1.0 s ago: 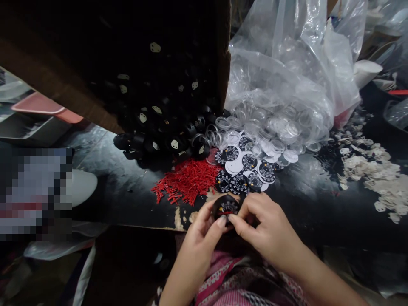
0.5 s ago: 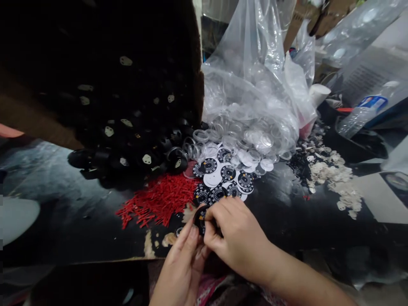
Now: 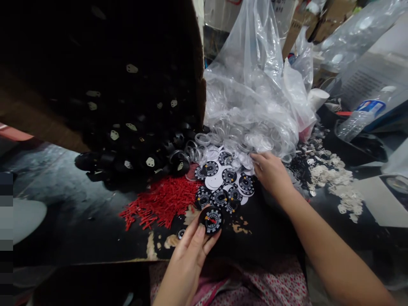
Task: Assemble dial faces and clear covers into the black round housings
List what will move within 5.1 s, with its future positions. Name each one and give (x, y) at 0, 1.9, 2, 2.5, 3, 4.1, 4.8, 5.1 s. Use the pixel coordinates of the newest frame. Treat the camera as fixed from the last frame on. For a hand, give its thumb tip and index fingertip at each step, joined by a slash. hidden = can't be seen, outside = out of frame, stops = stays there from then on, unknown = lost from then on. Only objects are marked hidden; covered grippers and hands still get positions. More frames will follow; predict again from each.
black round housing: hidden hidden hidden (97, 170) (186, 216) (203, 225) (201, 224) (206, 224)
black printed dial face: hidden hidden hidden hidden hidden (241, 187) (213, 223) (211, 227)
left hand: (200, 222)/(204, 209) outside outside/(91, 296) (111, 160)/(107, 158) (171, 220)/(178, 209) (193, 223)/(195, 207) (191, 225)/(197, 210) (201, 225)/(204, 211)
right hand: (258, 163)/(252, 156) (213, 216)/(211, 227) (214, 213)/(213, 223) (217, 214)/(215, 221) (196, 219)/(192, 205) (246, 185)/(243, 183) (220, 212)/(212, 212) (217, 216)/(213, 215)

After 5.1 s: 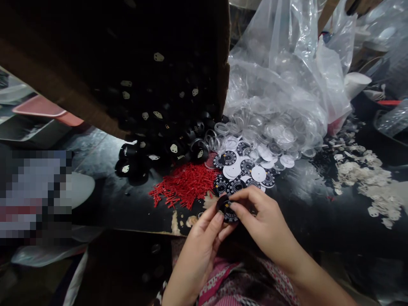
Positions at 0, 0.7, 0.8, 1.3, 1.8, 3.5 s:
black round housing: (226, 208) (206, 225) (192, 222) (191, 208) (209, 205) hidden
black printed dial face: (230, 212) (209, 228) (194, 223) (193, 208) (210, 206) hidden
left hand: (221, 209)/(223, 197) (209, 229)/(208, 214) (194, 224)/(193, 211) (190, 209)/(191, 198) (207, 208)/(206, 193) unknown
right hand: (237, 203)/(233, 201) (222, 222)/(212, 215) (216, 208)/(211, 208) (210, 204)/(213, 204) (219, 210)/(217, 216) (253, 175)/(251, 176)

